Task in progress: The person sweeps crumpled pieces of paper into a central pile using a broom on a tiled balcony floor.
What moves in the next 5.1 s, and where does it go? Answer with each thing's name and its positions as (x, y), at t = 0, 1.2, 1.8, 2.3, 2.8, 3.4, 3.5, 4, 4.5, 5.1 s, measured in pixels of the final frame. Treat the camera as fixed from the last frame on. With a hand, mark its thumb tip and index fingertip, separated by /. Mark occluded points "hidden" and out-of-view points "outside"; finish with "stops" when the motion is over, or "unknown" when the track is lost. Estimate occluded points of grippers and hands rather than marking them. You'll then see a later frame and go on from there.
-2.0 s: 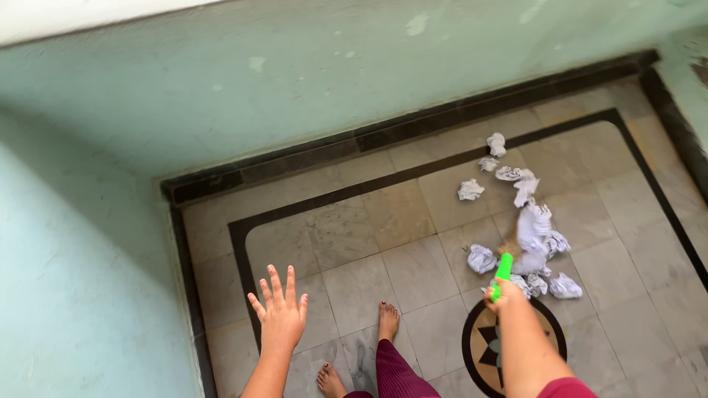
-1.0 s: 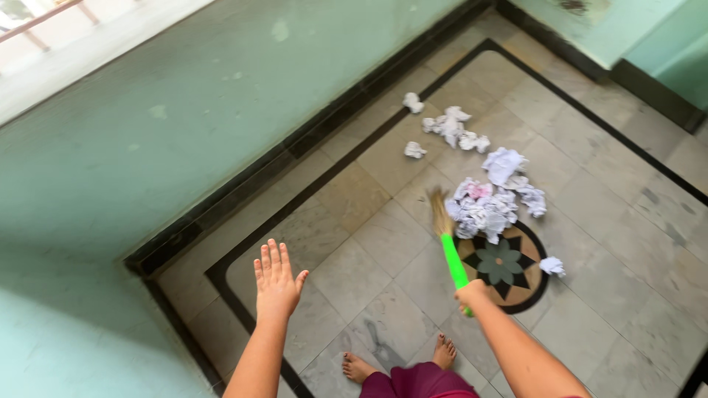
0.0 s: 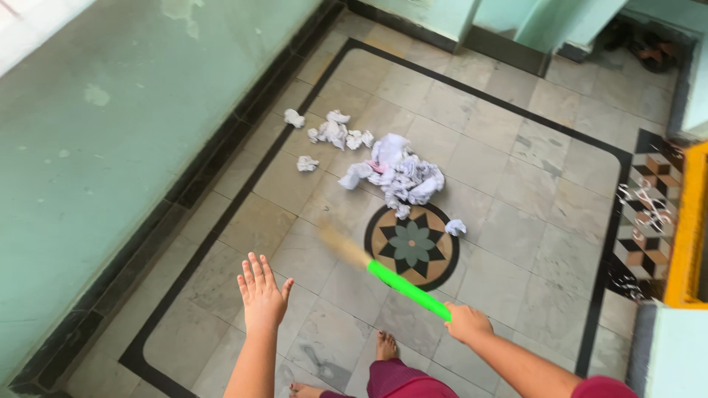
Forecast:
grass broom with green handle: (383, 273) (468, 255) (552, 335) (411, 249) (586, 373) (489, 247) (502, 235) outside (557, 215) outside
left hand: (291, 278)/(261, 256) (326, 242)/(306, 211) (327, 227)/(318, 195) (320, 218)/(316, 184) (364, 221)/(357, 187) (457, 207)/(447, 171) (473, 207)/(466, 171) (546, 198)/(539, 163) (545, 158)/(536, 124) (575, 110)/(567, 79)
right hand: (448, 325)/(447, 308) (553, 278)/(551, 282) (541, 390)/outside (411, 304)/(414, 306) outside (508, 318)/(509, 298) (540, 324)/(542, 300) (688, 377)/(692, 388) (607, 279)/(599, 269) outside

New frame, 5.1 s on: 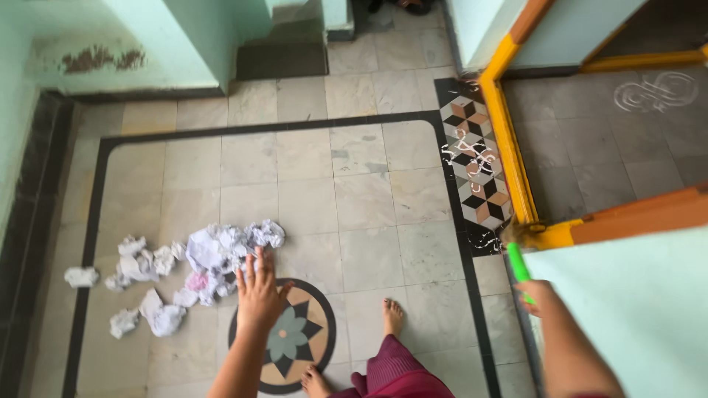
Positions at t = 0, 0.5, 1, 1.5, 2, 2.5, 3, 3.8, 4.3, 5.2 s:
grass broom with green handle: (515, 256) (339, 223) (496, 177) (309, 194) (473, 106) (300, 142) (389, 53) (247, 236) (272, 168) (305, 202)
left hand: (292, 279)/(266, 251) (314, 255)/(286, 230) (306, 226)/(278, 205) (266, 211)/(235, 192) (270, 149)/(239, 130) (299, 129)/(268, 117) (289, 148)/(255, 146) (277, 244)/(237, 256) (288, 307)/(247, 332) (349, 287)/(320, 321)
right hand: (512, 283)/(517, 291) (411, 252)/(400, 241) (493, 216)/(496, 219) (385, 213)/(377, 202) (452, 143)/(455, 143) (364, 149)/(367, 149) (410, 85)/(414, 80) (299, 203)/(298, 204) (342, 128)/(337, 127) (365, 149)/(364, 149)

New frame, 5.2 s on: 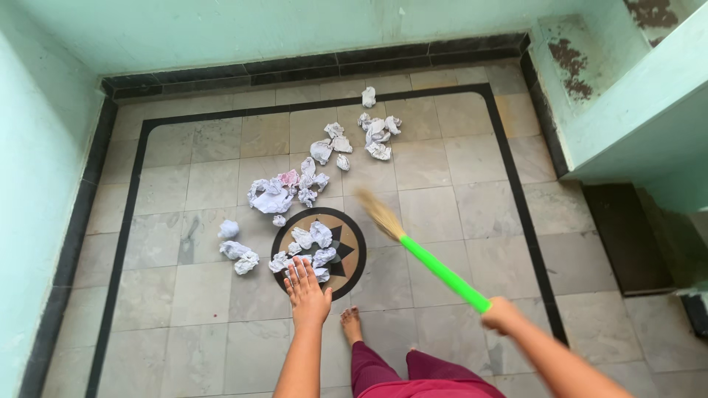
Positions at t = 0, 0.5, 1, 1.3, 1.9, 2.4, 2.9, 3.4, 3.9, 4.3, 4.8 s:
grass broom with green handle: (418, 251) (378, 266) (263, 323) (248, 307) (441, 290) (355, 303) (339, 328) (467, 282) (413, 219) (558, 195) (387, 189)
left hand: (329, 290)/(300, 260) (343, 318)/(312, 268) (296, 304)/(316, 273) (297, 302)/(315, 270) (256, 349)/(230, 308) (234, 369)/(212, 329) (234, 359)/(209, 326) (274, 323)/(247, 293) (350, 251)/(325, 226) (363, 214)/(345, 187) (358, 176)/(339, 152)
right hand: (484, 320)/(485, 319) (464, 344)/(466, 340) (468, 375)/(456, 358) (436, 370)/(429, 351) (432, 338)/(438, 338) (381, 351)/(389, 352) (368, 370)/(373, 371) (459, 326)/(464, 326) (489, 282)/(485, 260) (548, 229)/(551, 231) (459, 217)/(451, 208)

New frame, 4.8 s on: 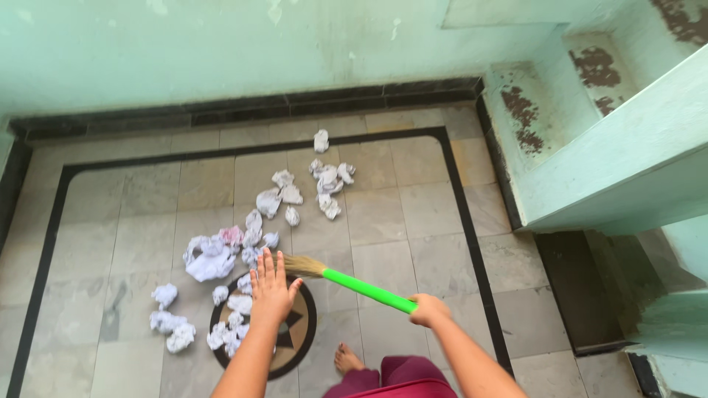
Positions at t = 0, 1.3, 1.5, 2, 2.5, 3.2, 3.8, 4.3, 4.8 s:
grass broom with green handle: (338, 277) (354, 144) (360, 105) (286, 205) (330, 137) (274, 283) (262, 204) (232, 342) (313, 375)
left hand: (301, 280)/(277, 252) (311, 238)/(279, 227) (307, 243)/(274, 236) (296, 264)/(261, 265) (297, 285)/(260, 289) (305, 372)/(264, 387) outside outside outside
right hand: (417, 317)/(410, 301) (437, 156)/(425, 146) (408, 131)/(408, 126) (337, 207)/(334, 206) (423, 135)/(416, 125) (351, 265)/(348, 260) (319, 220)/(320, 213) (323, 282)/(313, 275) (371, 382)/(377, 376)

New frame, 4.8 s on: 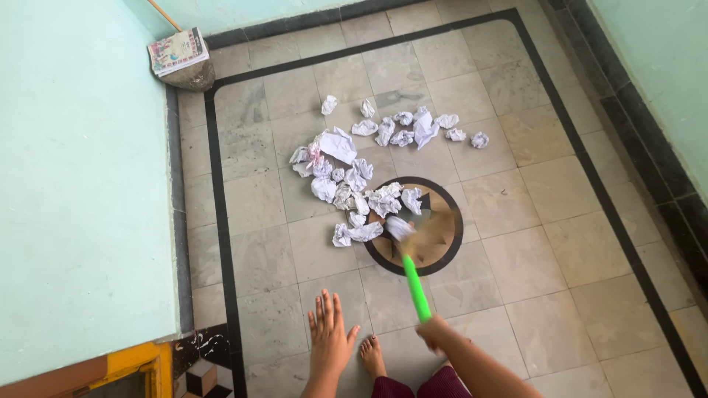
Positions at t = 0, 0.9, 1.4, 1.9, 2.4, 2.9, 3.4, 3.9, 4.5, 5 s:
grass broom with green handle: (410, 270) (369, 243) (389, 235) (306, 188) (264, 148) (475, 155) (671, 246) (572, 259) (571, 153) (520, 153)
left hand: (357, 325)/(332, 293) (341, 333)/(319, 297) (384, 290)/(357, 238) (342, 191)/(355, 168) (306, 185)/(289, 130) (360, 212)/(352, 162) (441, 211)/(444, 160) (399, 237)/(389, 200) (412, 206)/(397, 175) (445, 177)/(432, 148)
right hand: (416, 326)/(421, 332) (401, 297)/(404, 301) (481, 348)/(478, 338) (520, 244)/(520, 234) (435, 241)/(441, 236) (544, 304)/(554, 291) (642, 312)/(645, 326) (558, 288)/(554, 301) (632, 219)/(629, 221) (536, 192)/(542, 200)

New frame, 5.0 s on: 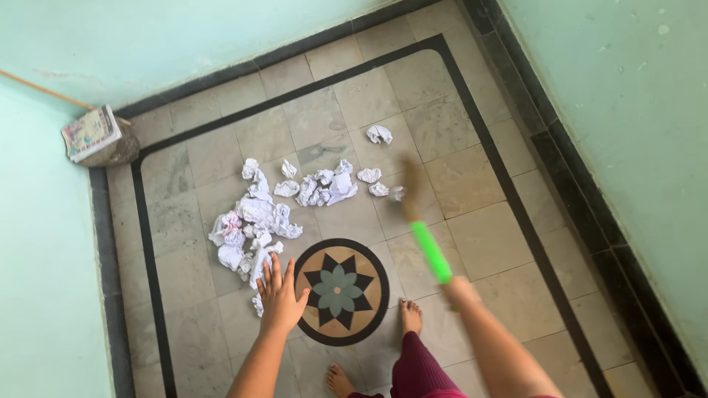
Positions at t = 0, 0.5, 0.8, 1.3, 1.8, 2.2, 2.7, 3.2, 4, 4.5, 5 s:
grass broom with green handle: (424, 235) (443, 218) (525, 161) (356, 221) (406, 196) (358, 242) (355, 272) (313, 313) (428, 221) (407, 201) (367, 118)
crumpled white paper ball: (379, 134) (379, 134) (379, 134) (299, 149) (228, 148) stops
left hand: (308, 292)/(291, 259) (320, 276)/(305, 245) (324, 284)/(306, 254) (313, 325)/(291, 296) (293, 335)/(268, 308) outside/(227, 382) outside/(215, 387) outside (256, 344)/(225, 319) (270, 267)/(238, 244) (266, 226)/(236, 206)
right hand: (438, 285)/(445, 293) (549, 270)/(548, 261) (548, 199)/(551, 214) (396, 263)/(399, 254) (493, 246)/(494, 235) (378, 285)/(388, 286) (408, 316)/(415, 317) (400, 358)/(399, 363) (473, 289)/(476, 293) (416, 243)/(423, 245) (426, 164)/(428, 151)

